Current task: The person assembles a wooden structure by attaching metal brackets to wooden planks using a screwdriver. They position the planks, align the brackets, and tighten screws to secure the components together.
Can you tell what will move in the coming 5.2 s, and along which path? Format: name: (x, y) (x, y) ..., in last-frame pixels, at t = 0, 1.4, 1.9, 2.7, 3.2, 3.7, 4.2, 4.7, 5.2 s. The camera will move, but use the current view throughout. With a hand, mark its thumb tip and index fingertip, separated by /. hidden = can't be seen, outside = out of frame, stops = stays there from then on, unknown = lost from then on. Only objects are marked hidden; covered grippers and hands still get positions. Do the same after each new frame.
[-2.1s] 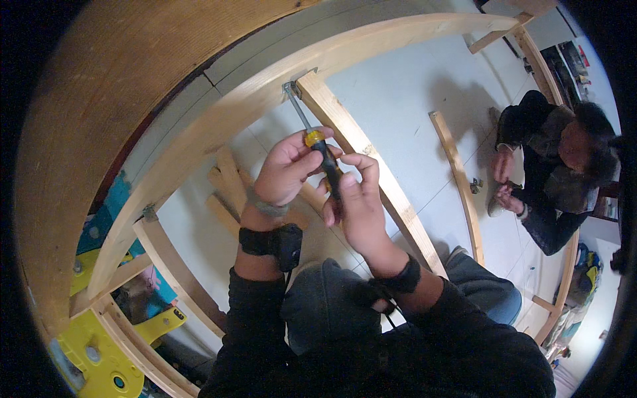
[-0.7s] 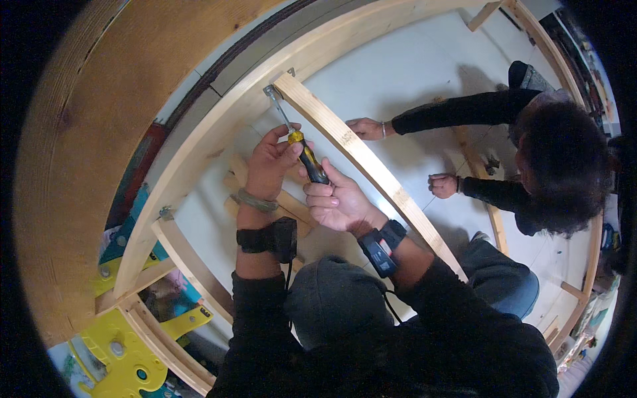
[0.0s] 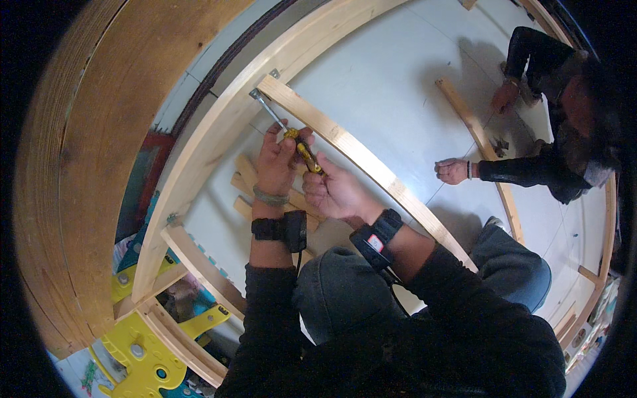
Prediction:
yellow and black screwdriver: (292, 135) (291, 136) (292, 134) (290, 143) (333, 186) (349, 200) (329, 189) (290, 135) (291, 133)
left hand: (293, 136)/(290, 123) (287, 132)/(287, 120) (286, 134)/(281, 121) (279, 123)/(279, 112) (254, 98)/(265, 97) (330, 150)/(331, 148) (293, 149)/(293, 140) (279, 126)/(282, 114) (279, 125)/(283, 113)
right hand: (324, 150)/(307, 162) (311, 148)/(304, 158) (319, 144)/(312, 155) (303, 160)/(304, 155) (343, 203)/(341, 194) (354, 212)/(353, 216) (345, 203)/(341, 201) (311, 153)/(304, 156) (313, 150)/(305, 153)

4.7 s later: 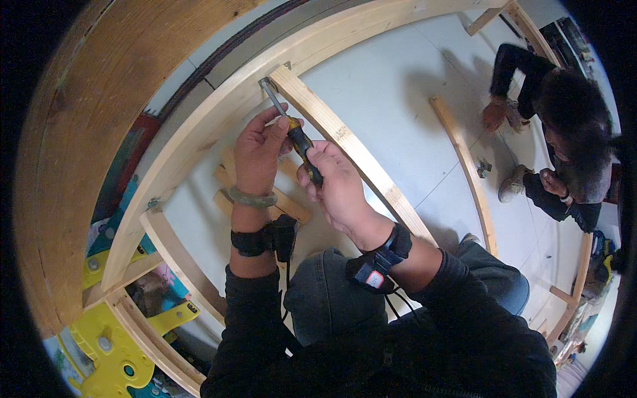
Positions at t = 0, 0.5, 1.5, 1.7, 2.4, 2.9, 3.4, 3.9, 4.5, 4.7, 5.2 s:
left hand: (285, 118)/(287, 107) (284, 117)/(287, 106) (279, 128)/(296, 104) (277, 132)/(291, 122) (291, 126)/(294, 116) (301, 124)/(297, 116) (295, 123)/(296, 113) (290, 129)/(294, 119) (300, 134)/(301, 116) (289, 134)/(296, 117) (301, 125)/(293, 125)
right hand: (314, 149)/(305, 151) (315, 147)/(306, 149) (329, 155)/(316, 158) (301, 172)/(317, 154) (290, 177)/(311, 156) (322, 153)/(294, 163) (315, 159)/(307, 153) (311, 167)/(311, 147) (301, 159)/(300, 160) (313, 157)/(291, 169) (326, 149)/(310, 156)

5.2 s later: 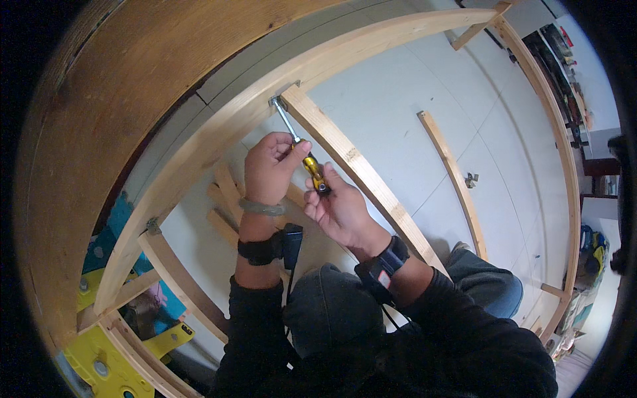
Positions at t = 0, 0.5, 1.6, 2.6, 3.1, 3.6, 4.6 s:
yellow and black screwdriver: (301, 147) (296, 151) (302, 164) (300, 147) (294, 147) stops
left hand: (306, 144)/(297, 144) (297, 144)/(298, 133) (270, 111)/(278, 110) (291, 128)/(282, 125) stops
right hand: (330, 167)/(314, 175) (316, 176)/(301, 180) (305, 195)/(311, 191) (313, 170)/(309, 179) (308, 161)/(301, 171) (309, 158)/(301, 171) (313, 158)/(301, 179)

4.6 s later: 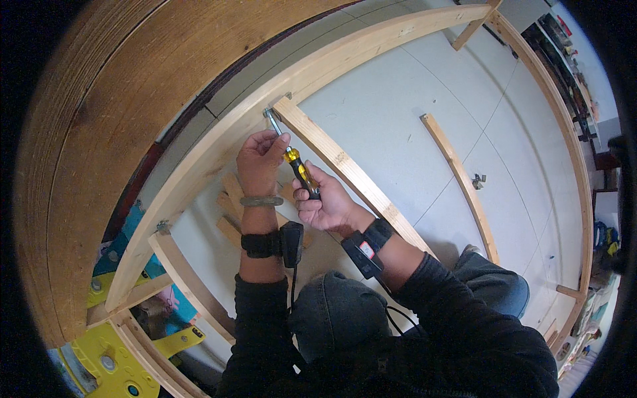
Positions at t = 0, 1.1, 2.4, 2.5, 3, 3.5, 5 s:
yellow and black screwdriver: (292, 155) (296, 153) (296, 160) (295, 165) (368, 209) (378, 178) (371, 212)
long wooden plank: (362, 186) (362, 186) (362, 186) (362, 186) (362, 186) (387, 209) (379, 232)
metal bracket: (269, 111) (269, 111) (269, 111) (269, 111) (269, 111) (279, 121) (318, 164)
left hand: (285, 136)/(277, 135) (290, 137)/(290, 132) (283, 130)/(285, 128) (280, 130)/(284, 128) (264, 124)/(273, 119) (290, 126)/(295, 121) (310, 173)/(306, 170)
right hand: (310, 164)/(298, 185) (323, 169)/(312, 176) (313, 174)/(306, 184) (312, 182)/(306, 191) (349, 212)/(358, 203) (366, 197)/(373, 199) (364, 225)/(375, 213)

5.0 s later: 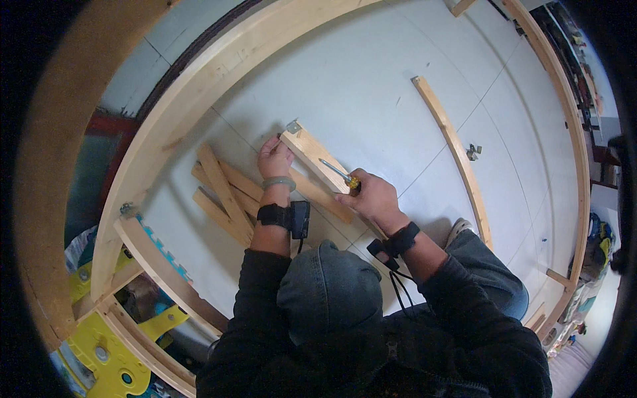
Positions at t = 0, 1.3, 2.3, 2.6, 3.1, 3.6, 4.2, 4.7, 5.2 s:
yellow and black screwdriver: (350, 181) (379, 179) (378, 178) (377, 167) (352, 166) (349, 163) (412, 114) (489, 169) (528, 295)
long wooden plank: (358, 204) (382, 208) (381, 205) (386, 198) (371, 200) (395, 231) (426, 267) stops
metal bracket: (292, 128) (304, 130) (291, 133) (269, 145) (289, 142) (337, 122) (424, 138) (482, 158) (484, 149)
left hand: (283, 137)/(280, 135) (294, 120)/(306, 106) (274, 124)/(292, 111) (254, 136)/(270, 135) (286, 128)/(288, 134) (347, 113)/(340, 109) (416, 148)/(425, 104) (338, 175)/(332, 150) outside
right hand: (341, 196)/(355, 182) (378, 191)/(365, 198) (386, 185)/(361, 195) (368, 179)/(376, 178) (344, 179)/(355, 165) (348, 174)/(355, 166) (403, 124)/(402, 132) (485, 162)/(481, 166) (523, 288)/(516, 292)

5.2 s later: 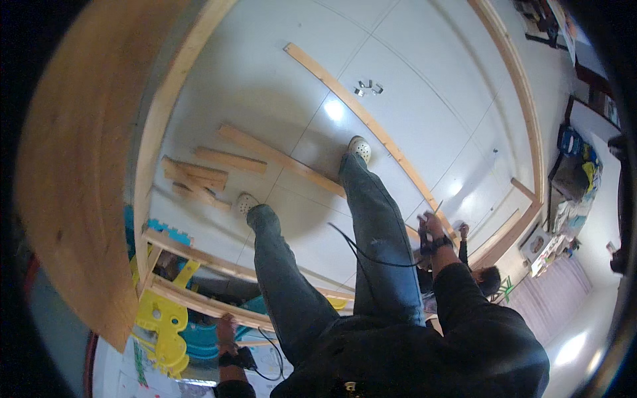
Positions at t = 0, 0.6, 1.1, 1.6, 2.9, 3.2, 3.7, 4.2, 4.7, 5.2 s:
yellow and black screwdriver: (432, 216) (439, 282) (390, 306) (396, 300) (341, 357) (297, 346) (260, 285) (207, 251) (204, 224) (235, 223)
left hand: (233, 316)/(233, 315) (196, 305)/(193, 298) (197, 331)/(195, 324) (218, 352)/(218, 344) (247, 383)/(246, 378) (225, 367)/(226, 360) (190, 305)/(187, 299) (191, 254)/(186, 248) (172, 243)/(183, 232) (177, 236)/(192, 227)
right hand: (423, 209)/(419, 212) (429, 284)/(431, 278) (387, 313)/(388, 312) (394, 304)/(394, 307) (341, 365)/(345, 365) (294, 348)/(301, 352) (259, 295)/(268, 286) (210, 257)/(212, 255) (210, 233)/(212, 227) (240, 232)/(242, 227)

